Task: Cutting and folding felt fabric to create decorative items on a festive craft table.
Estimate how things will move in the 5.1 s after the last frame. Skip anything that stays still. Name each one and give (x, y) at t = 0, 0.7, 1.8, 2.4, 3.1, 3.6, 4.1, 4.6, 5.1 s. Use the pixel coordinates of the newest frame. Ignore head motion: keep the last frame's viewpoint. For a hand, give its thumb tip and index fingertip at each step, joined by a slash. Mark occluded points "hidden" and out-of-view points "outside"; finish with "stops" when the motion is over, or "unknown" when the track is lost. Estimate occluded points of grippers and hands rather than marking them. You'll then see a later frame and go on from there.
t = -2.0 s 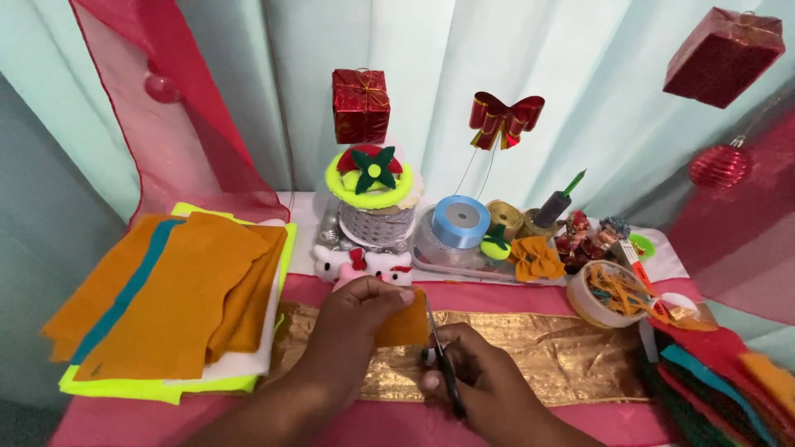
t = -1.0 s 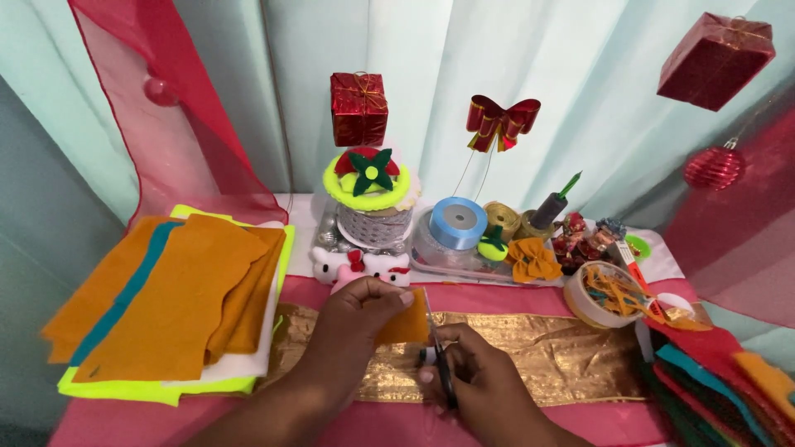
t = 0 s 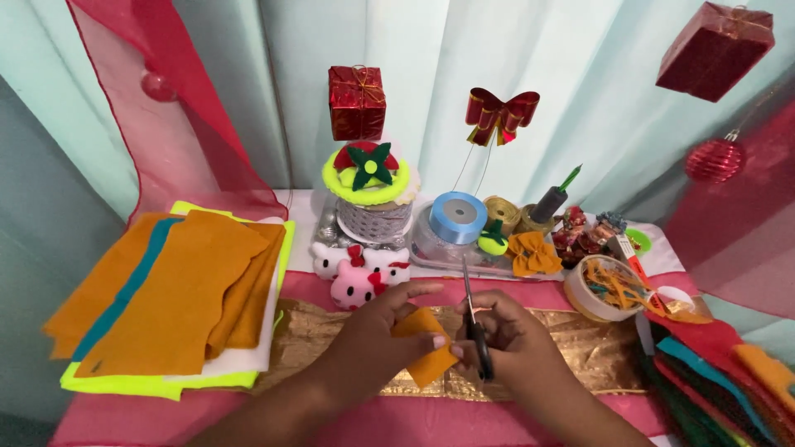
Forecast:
black-handled scissors: (475, 328) (492, 313) (456, 347) (455, 343) (494, 318) (459, 344) stops
small orange felt piece: (426, 346) (420, 290) (404, 274) (403, 273) (405, 287) (414, 288) stops
left hand: (440, 338)/(447, 290) (408, 310)/(431, 263) (390, 296)/(406, 246) (386, 295)/(403, 242) (395, 293)/(396, 229) (403, 292)/(414, 249) stops
right hand: (453, 350)/(459, 312) (467, 324)/(482, 297) (435, 356)/(433, 326) (434, 356)/(430, 327) (512, 336)/(489, 316) (443, 352)/(438, 339) stops

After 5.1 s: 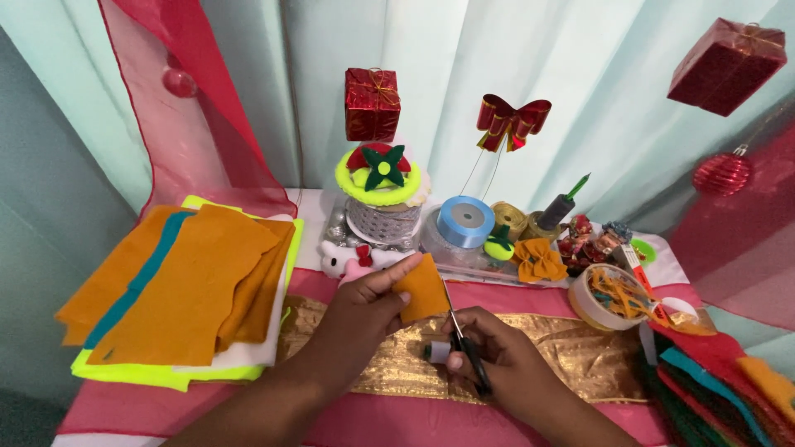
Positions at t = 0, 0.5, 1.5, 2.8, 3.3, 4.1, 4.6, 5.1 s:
black-handled scissors: (463, 344) (455, 351) (448, 356) (451, 354) (454, 352) (452, 349) (517, 314) (507, 319)
small orange felt piece: (421, 289) (408, 288) (404, 284) (402, 283) (416, 298) (415, 298) (411, 292) (422, 309)
left hand: (407, 295)/(422, 253) (418, 296)/(425, 264) (424, 303)/(419, 259) (424, 302)/(417, 257) (435, 320)/(431, 275) (434, 319)/(431, 275) (402, 289)/(400, 231) (420, 301)/(432, 285)
right hand: (447, 355)/(443, 337) (441, 361)/(438, 343) (430, 365)/(427, 347) (432, 363)/(434, 349) (434, 361)/(432, 341) (430, 363)/(431, 342) (509, 337)/(499, 287) (518, 333)/(491, 305)

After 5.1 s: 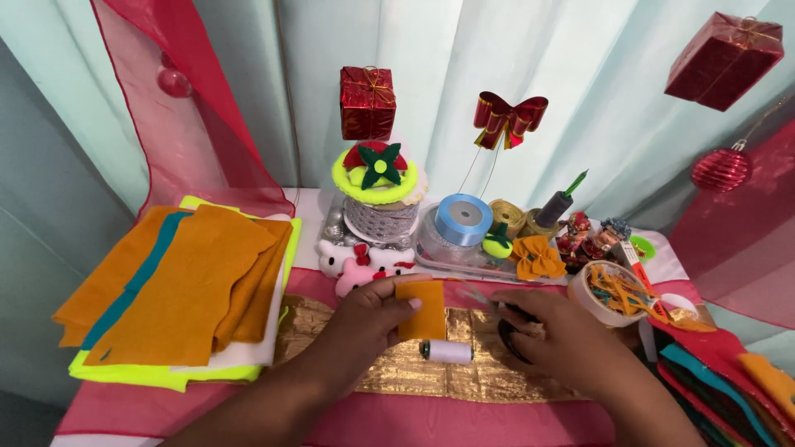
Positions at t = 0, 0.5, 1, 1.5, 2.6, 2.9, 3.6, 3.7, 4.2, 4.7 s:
black-handled scissors: (507, 318) (503, 331) (507, 342) (512, 355) (506, 341) (496, 337) (467, 348) stops
small orange felt piece: (421, 309) (428, 319) (438, 364) (476, 327) (425, 305) (417, 283) (419, 267) (423, 271) (427, 276) (428, 278)
left hand: (419, 301)/(431, 284) (422, 299)/(434, 293) (453, 341)/(450, 343) (420, 297)/(435, 293) (416, 305)/(427, 287) (407, 286)/(416, 261) (411, 284)/(404, 240) (415, 289)/(409, 243) (420, 297)/(416, 251) (422, 301)/(418, 255)
right hand: (518, 332)/(491, 304) (528, 344)/(488, 317) (458, 349)/(454, 345) (497, 311)/(490, 328) (523, 328)/(500, 304) (521, 355)/(490, 318) (454, 360)/(454, 331) stops

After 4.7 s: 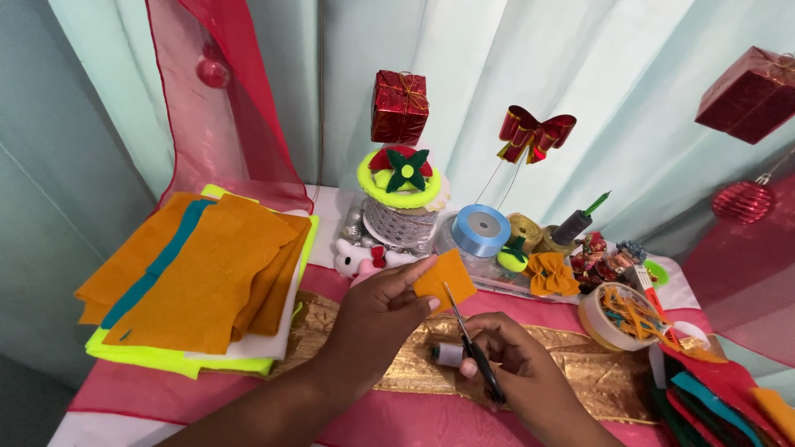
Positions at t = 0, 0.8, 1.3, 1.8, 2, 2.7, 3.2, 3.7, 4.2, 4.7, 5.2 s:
black-handled scissors: (473, 348) (474, 348) (471, 345) (474, 342) (475, 342) (472, 345) (471, 344) (473, 343) (510, 333) (502, 336) (500, 328)
small orange felt piece: (445, 281) (451, 288) (450, 289) (455, 299) (457, 301) (450, 304) (446, 306) (441, 310) (438, 312) (441, 308) (463, 335)
orange felt offcut: hidden hidden hidden hidden hidden hidden (463, 296) (421, 348) (421, 348) (421, 348) hidden
left hand: (438, 303)/(435, 257) (441, 309)/(440, 259) (442, 310)/(441, 259) (448, 320)/(438, 248) (449, 321)/(437, 246) (432, 296)/(433, 253) (433, 297)/(433, 254) (430, 295)/(433, 254) (424, 297)/(442, 289) (437, 313)/(450, 279) (452, 333)/(462, 288)
right hand: (463, 364)/(462, 333) (462, 361)/(463, 330) (459, 361)/(460, 330) (462, 361)/(478, 345) (461, 361)/(481, 350) (462, 361)/(480, 350) (461, 362)/(481, 350) (462, 355)/(482, 350) (529, 349)/(510, 336) (513, 355)/(504, 348) (495, 333)/(483, 322)

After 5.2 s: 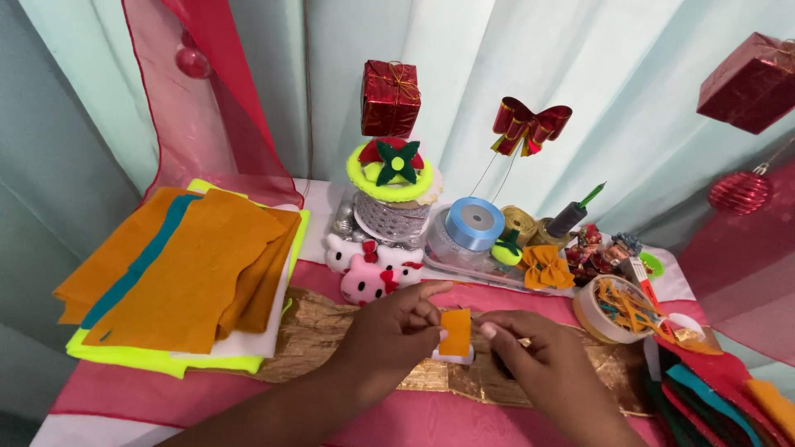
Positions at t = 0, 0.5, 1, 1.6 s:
right hand: (487, 330)/(475, 319) (464, 342)/(460, 343) (461, 342)/(459, 343) (470, 349)/(459, 335)

